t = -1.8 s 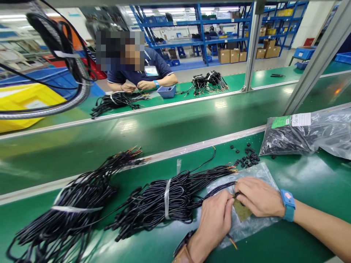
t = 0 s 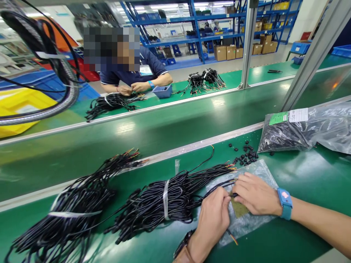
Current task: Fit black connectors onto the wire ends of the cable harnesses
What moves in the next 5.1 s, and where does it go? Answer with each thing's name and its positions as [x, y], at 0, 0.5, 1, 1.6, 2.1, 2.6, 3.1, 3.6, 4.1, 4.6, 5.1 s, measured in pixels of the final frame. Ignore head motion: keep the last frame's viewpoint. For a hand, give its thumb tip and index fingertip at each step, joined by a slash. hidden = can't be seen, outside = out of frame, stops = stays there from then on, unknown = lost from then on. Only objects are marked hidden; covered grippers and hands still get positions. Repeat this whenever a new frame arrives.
small black connector: [234, 195] [233, 197] [233, 193] [233, 195] [232, 193] [232, 195] [233, 206] [232, 214] stops
black cable with colored wire ends: [231, 195] [231, 197] [230, 193] [230, 195] [229, 194] [229, 195] [229, 207] [228, 213] stops
black cable with colored wire ends: hidden hidden hidden hidden hidden hidden [223, 186] [227, 183] [228, 186] [232, 194] [231, 196]
left hand: [226, 196]/[228, 205] [227, 198]/[229, 208] [227, 197]/[230, 200] [227, 196]/[228, 207] [226, 194]/[227, 203] [227, 195]/[227, 206] [226, 202]/[227, 216] [223, 191]/[226, 187] [223, 186]/[225, 189] [228, 197]/[229, 201] [225, 198]/[229, 202]
right hand: [235, 198]/[238, 198] [233, 201]/[236, 201] [234, 198]/[236, 197] [234, 200]/[235, 200] [234, 200]/[234, 191] [234, 199]/[235, 199] [241, 174]/[240, 172] [246, 162]/[246, 162] [241, 164]/[243, 163] [243, 165]/[243, 165] [242, 177]/[235, 174]

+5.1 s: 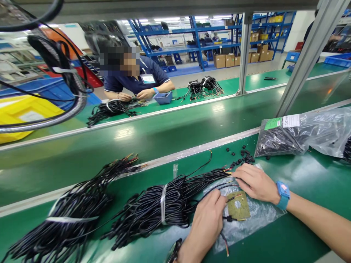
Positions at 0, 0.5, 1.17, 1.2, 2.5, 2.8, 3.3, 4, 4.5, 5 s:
small black connector: hidden hidden [241, 193] [241, 192] [236, 176] [235, 179] [235, 180] [235, 181] [234, 183] [233, 193]
black cable with colored wire ends: [228, 200] [228, 199] [229, 200] [229, 200] [222, 191] [221, 191] [221, 190] [222, 190] [223, 192] [227, 198]
left hand: [222, 202]/[226, 207] [224, 202]/[224, 210] [222, 203]/[223, 209] [222, 203]/[223, 209] [217, 197]/[219, 201] [216, 196]/[218, 200] [216, 195]/[218, 200] [217, 195]/[218, 201] [220, 197]/[221, 201] [224, 201]/[227, 206]
right hand: [239, 181]/[231, 178] [236, 195]/[234, 192] [237, 201]/[237, 196] [238, 199]/[238, 195] [237, 178]/[234, 176] [236, 181]/[234, 180] [236, 182]/[233, 181] [235, 183]/[233, 181] [235, 186]/[232, 183] [235, 196]/[233, 197]

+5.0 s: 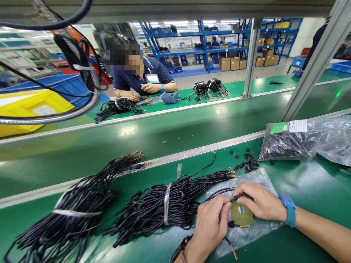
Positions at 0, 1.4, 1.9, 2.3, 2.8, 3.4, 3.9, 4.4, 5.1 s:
small black connector: [237, 197] [233, 199] [234, 202] [233, 197] [232, 200] stops
right hand: [239, 199]/[236, 200] [235, 202]/[231, 203] [236, 204]/[234, 208] [234, 201]/[232, 202] [235, 203]/[234, 204] [233, 203]/[232, 206] [233, 203]/[233, 203] [230, 205]/[231, 205] [232, 202]/[229, 201]

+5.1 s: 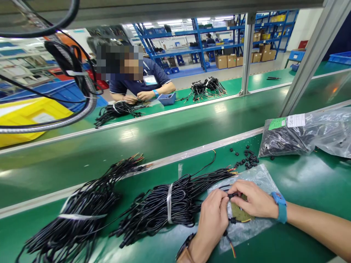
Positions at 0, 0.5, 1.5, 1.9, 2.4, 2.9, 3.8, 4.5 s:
small black connector: [230, 196] [231, 197] [233, 221] stops
black cable with colored wire ends: [228, 197] [229, 197] [227, 216] hidden hidden hidden hidden hidden
black cable with colored wire ends: hidden hidden [229, 189] [229, 191] [234, 199] [233, 196] [233, 200] [234, 196]
left hand: [226, 197]/[228, 205] [225, 197]/[227, 206] [226, 194]/[229, 189] [225, 193]/[229, 196] [229, 202]/[232, 207] [226, 197]/[228, 205] [229, 204]/[232, 206] [228, 198]/[228, 207]
right hand: [233, 199]/[230, 198] [232, 198]/[231, 200] [247, 165]/[247, 166] [245, 165]/[246, 165] [245, 167]/[245, 167] [240, 182]/[239, 181] stops

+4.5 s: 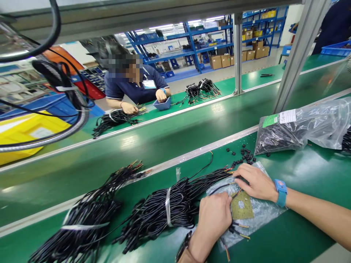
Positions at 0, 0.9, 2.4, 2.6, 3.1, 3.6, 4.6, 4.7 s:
small black connector: hidden [236, 176] [234, 189] [236, 191] [233, 194] [232, 197] [231, 195] [230, 194]
black cable with colored wire ends: [233, 195] [225, 186] [229, 193] [230, 194] [230, 195] [230, 197] [229, 196] [228, 195]
left hand: [227, 198]/[227, 206] [221, 193]/[224, 198] [227, 197]/[230, 197] [227, 198]/[230, 199] [227, 196]/[230, 203] [228, 196]/[226, 209] [225, 196]/[227, 204] [226, 195]/[227, 203]
right hand: [237, 181]/[234, 180] [235, 179]/[230, 177] [237, 192]/[228, 190] [237, 193]/[234, 192] [235, 196]/[234, 198] [232, 200]/[231, 202] [231, 198]/[230, 199] [230, 196]/[229, 199]

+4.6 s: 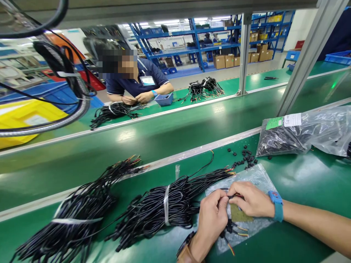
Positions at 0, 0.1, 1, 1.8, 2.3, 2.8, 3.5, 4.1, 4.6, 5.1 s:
small black connector: [230, 197] [230, 195] [229, 196] [232, 214] stops
small black connector: hidden hidden hidden hidden hidden hidden [238, 182] [241, 194] [241, 192] [239, 174]
black cable with colored wire ends: [228, 197] [227, 196] [227, 197] [229, 214] stops
black cable with colored wire ends: hidden hidden hidden [220, 188] [225, 192] [230, 200] [232, 198] [231, 198] [231, 198] [228, 192]
left hand: [225, 197]/[226, 205] [225, 196]/[227, 204] [223, 198]/[225, 205] [226, 202]/[226, 214] [222, 192]/[225, 194] [226, 202]/[229, 207] [227, 199]/[227, 205] [225, 201]/[226, 207] [225, 200]/[225, 208] [224, 196]/[225, 200]
right hand: [231, 199]/[230, 200] [230, 197]/[229, 200] [229, 199]/[227, 199] [244, 166]/[243, 163] [241, 168]/[237, 161] [241, 166]/[241, 166] [238, 185]/[237, 184] [241, 199]/[241, 199] [241, 197]/[240, 196] [240, 178]/[237, 176]

